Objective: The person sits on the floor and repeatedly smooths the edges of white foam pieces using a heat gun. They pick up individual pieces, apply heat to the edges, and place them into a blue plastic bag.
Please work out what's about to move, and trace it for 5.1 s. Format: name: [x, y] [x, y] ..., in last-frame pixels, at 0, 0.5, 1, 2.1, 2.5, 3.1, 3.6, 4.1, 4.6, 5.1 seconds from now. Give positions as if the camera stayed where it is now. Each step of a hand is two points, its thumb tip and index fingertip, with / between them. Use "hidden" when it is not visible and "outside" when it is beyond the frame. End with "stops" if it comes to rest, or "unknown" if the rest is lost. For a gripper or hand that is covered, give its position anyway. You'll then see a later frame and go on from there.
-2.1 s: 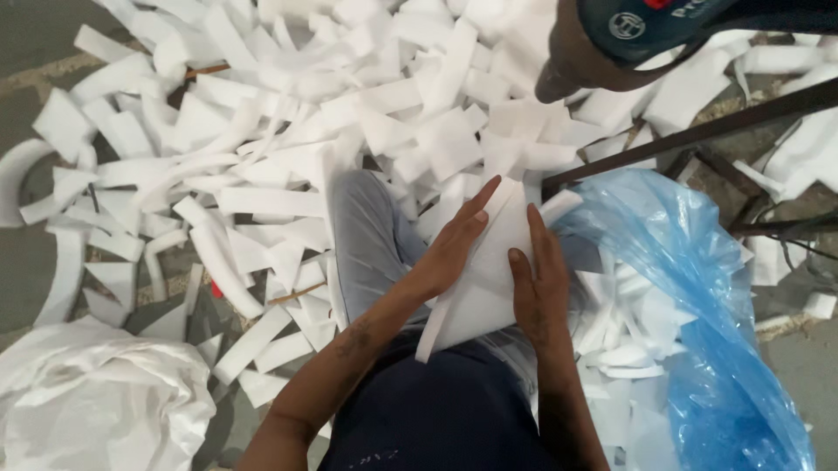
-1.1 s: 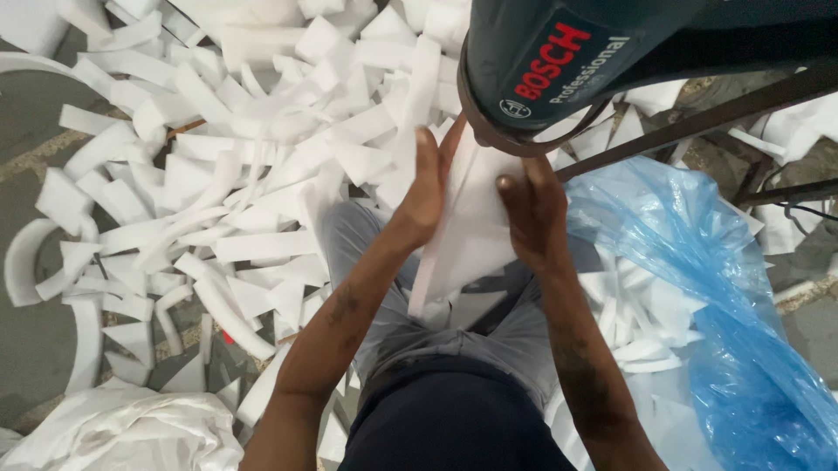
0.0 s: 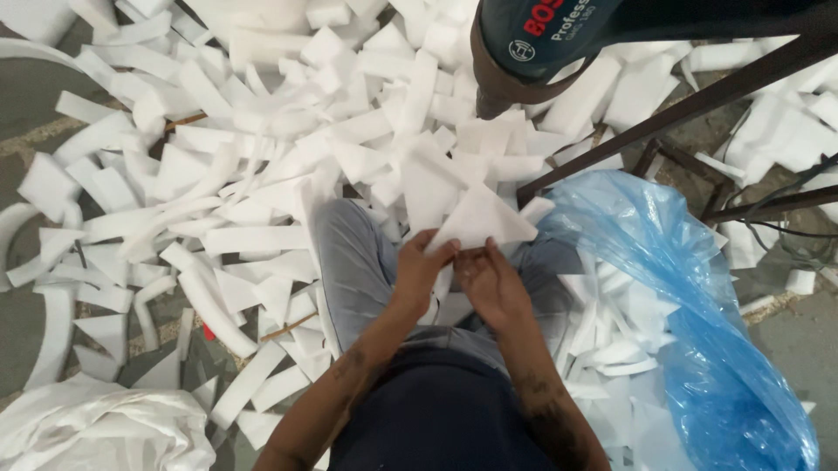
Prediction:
white foam strip with triangular pieces: [461, 207] [475, 260] [473, 265] [471, 245] [461, 177] [456, 257] [460, 239] [467, 267] [485, 270] [491, 260]
left hand: [455, 242]/[452, 234] [424, 286]/[437, 262] [461, 257]/[463, 228] [459, 224]/[464, 198] [454, 136]/[460, 107] [454, 259]/[462, 228] [430, 248]/[439, 197] [435, 273]/[437, 232] [468, 286]/[480, 226] [471, 285]/[484, 228]
right hand: [490, 238]/[473, 237] [514, 238]/[545, 190] [514, 244]/[505, 210] [501, 198]/[476, 182] [503, 122]/[481, 112] [484, 238]/[476, 200] [499, 221]/[469, 215] [510, 233]/[498, 202] [529, 250]/[530, 204] [535, 241]/[534, 195]

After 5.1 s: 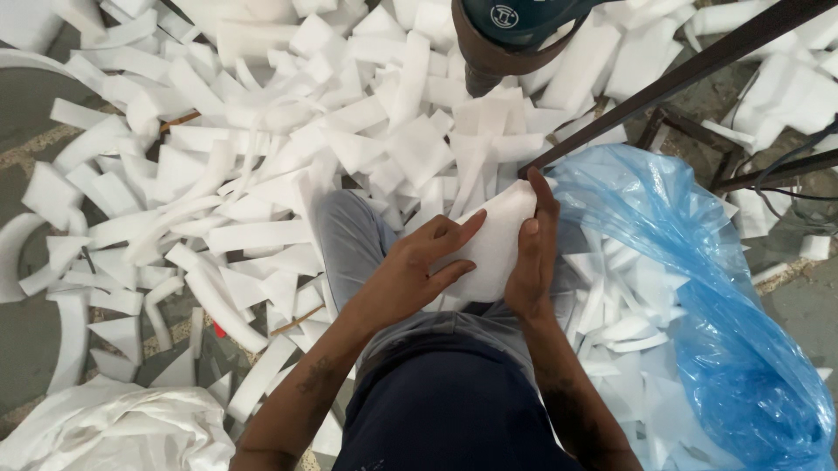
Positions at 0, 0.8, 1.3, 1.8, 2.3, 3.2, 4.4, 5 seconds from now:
white foam strip with triangular pieces: [492, 243] [476, 237] [461, 171] [471, 175] [452, 226] hidden hidden hidden
white foam strip: hidden hidden hidden hidden hidden [431, 234] [423, 231] [466, 248]
white foam triangle: hidden hidden hidden hidden hidden hidden [586, 272] [473, 226]
left hand: [473, 270]/[484, 211] [462, 248]/[469, 199] [444, 177]/[450, 123] [455, 191]/[462, 134] [444, 235]/[430, 187] [373, 211]/[356, 202] [434, 233]/[420, 222] [453, 226]/[464, 222]
right hand: [536, 222]/[534, 175] [519, 189]/[490, 172] [510, 114]/[479, 95] [514, 129]/[490, 108] [518, 195]/[499, 160] [579, 234]/[571, 220] [572, 268]/[603, 244] [471, 257]/[475, 213]

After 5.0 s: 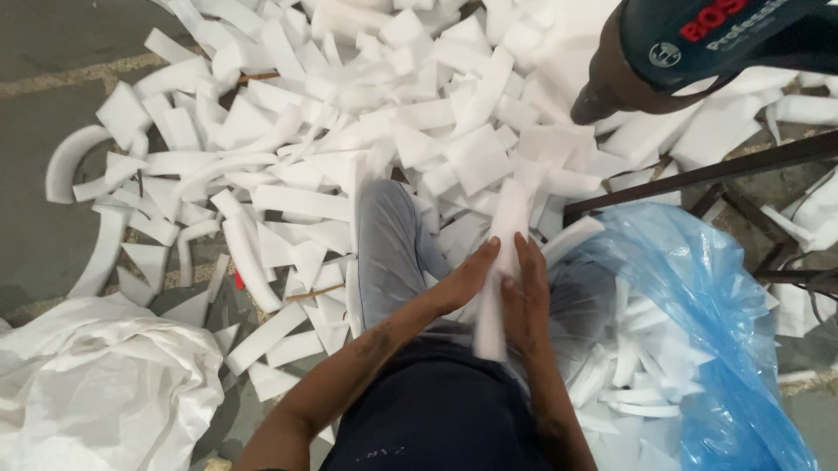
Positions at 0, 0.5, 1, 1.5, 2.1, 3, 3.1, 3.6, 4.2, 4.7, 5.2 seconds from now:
white foam strip: [499, 268] [470, 282] [470, 293] [476, 270] [493, 219] [511, 200] [456, 240] [408, 255] [452, 276] [464, 292] [463, 297]
white foam triangle: [513, 249] [506, 253] [516, 263] [519, 237] [540, 181] [538, 220] [484, 269] [436, 291] [473, 305] [481, 327] [480, 331]
white foam triangle: hidden hidden hidden hidden hidden hidden hidden [476, 261] [535, 266] [513, 265] [513, 266]
left hand: [490, 244]/[500, 243] [482, 226]/[501, 206] [495, 238]/[510, 207] [473, 201]/[517, 198] [468, 120]/[541, 123] [447, 182]/[460, 180] [441, 180]/[461, 193] [423, 197]/[438, 202] [473, 210]/[482, 186] [492, 228]/[504, 199] [490, 230]/[502, 200]
right hand: [503, 277]/[519, 236] [507, 278]/[522, 244] [513, 285]/[541, 233] [507, 263]/[547, 208] [534, 193]/[564, 142] [534, 258]/[549, 226] [497, 281]/[494, 255] [463, 263]/[493, 248] [555, 273]/[572, 232] [525, 274]/[539, 233] [515, 284]/[538, 234]

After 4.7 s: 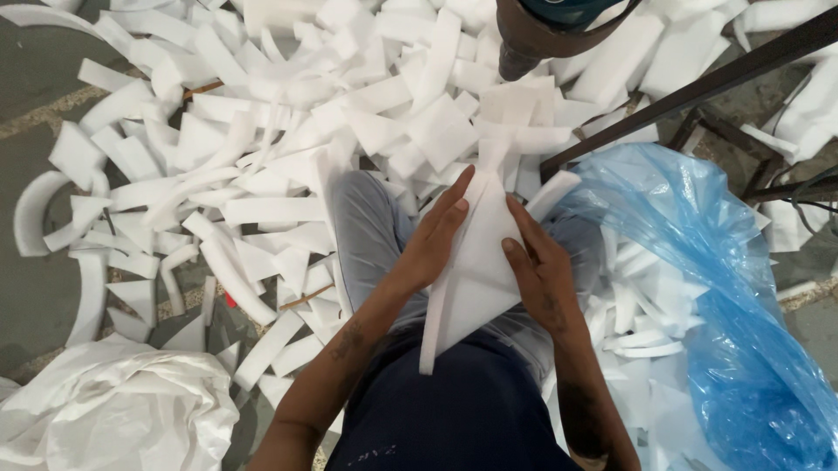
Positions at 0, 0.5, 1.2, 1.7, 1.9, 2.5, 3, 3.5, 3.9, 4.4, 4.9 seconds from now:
white foam strip: [445, 272] [442, 278] [451, 209] [445, 205] [452, 237] [505, 222] [487, 168] [525, 234] [521, 238] [507, 232] [497, 170]
white foam triangle: [469, 304] [466, 308] [478, 249] [471, 226] [460, 269] [481, 264] [465, 193] [497, 251] [497, 255] [485, 245] [472, 186]
white foam triangle: [490, 235] [488, 238] [493, 157] [496, 151] [486, 201] [538, 179] [475, 130] [542, 220] [528, 223] [505, 214] [492, 151]
left hand: [462, 202]/[470, 170] [457, 206]/[466, 172] [420, 109]/[478, 94] [449, 119]/[470, 78] [459, 204]/[464, 141] [487, 244]/[484, 238] [459, 202]/[459, 189] [489, 241]/[490, 211] [495, 243]/[512, 201] [486, 231]/[495, 193] [471, 158]/[478, 116]
right hand: [503, 243]/[510, 198] [494, 255]/[509, 199] [501, 174]/[521, 119] [501, 177]/[520, 116] [482, 235]/[499, 175] [539, 191]/[534, 187] [500, 236]/[489, 237] [582, 210]/[608, 171] [558, 220]/[570, 175] [546, 210]/[538, 182] [538, 133]/[523, 115]

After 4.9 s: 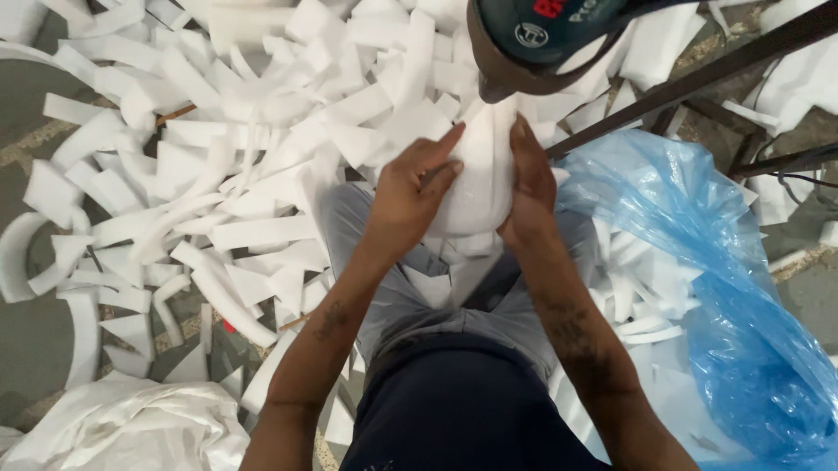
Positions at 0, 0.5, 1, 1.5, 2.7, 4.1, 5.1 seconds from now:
white foam strip: [484, 175] [483, 179] [478, 229] [480, 238] [502, 245] [485, 217] hidden
white foam triangle: [461, 194] [466, 196] [465, 244] [469, 245] [488, 252] [475, 227] hidden
white foam triangle: [478, 157] [481, 161] [477, 211] [479, 230] [499, 235] [486, 204] hidden
left hand: [458, 168]/[461, 125] [462, 178]/[468, 134] [462, 229]/[469, 191] [440, 242]/[461, 220] [482, 263]/[489, 211] [472, 222]/[478, 185] [417, 227]/[404, 214]
right hand: [523, 134]/[505, 115] [513, 138]/[514, 97] [547, 202]/[507, 156] [510, 202]/[465, 199] [543, 221]/[526, 173] [518, 190]/[517, 155] [754, 267]/[789, 246]

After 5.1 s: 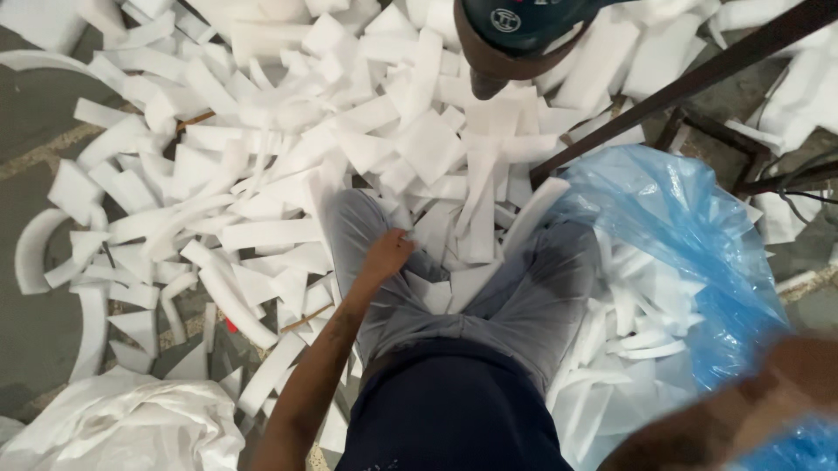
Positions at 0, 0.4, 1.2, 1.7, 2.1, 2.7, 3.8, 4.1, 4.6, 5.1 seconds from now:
long white foam strip: hidden hidden [476, 267] [470, 250] [434, 282] [374, 284] [442, 286] [441, 287] [448, 233] [442, 205]
white foam triangle: hidden hidden hidden hidden hidden [467, 279] [480, 247] [480, 249] [482, 188] [483, 167]
flat angular white foam offcut: hidden hidden [437, 222] [474, 205] [458, 218] [458, 218] hidden hidden hidden hidden
left hand: [421, 236]/[409, 224] [417, 218]/[399, 212] [412, 223]/[412, 227] [453, 238]/[451, 232] [427, 209]/[448, 215] [360, 218]/[389, 226] [455, 212]/[472, 187] [453, 208]/[473, 191] [404, 137]/[481, 133] [405, 114]/[461, 96]
right hand: [755, 280]/[791, 259] [468, 233]/[492, 209] [488, 256]/[479, 252] [485, 236]/[473, 240] [468, 274]/[462, 284] [453, 233]/[460, 208] [483, 257]/[500, 208] [480, 263]/[499, 212] [484, 197]/[504, 149] [478, 175]/[502, 124]

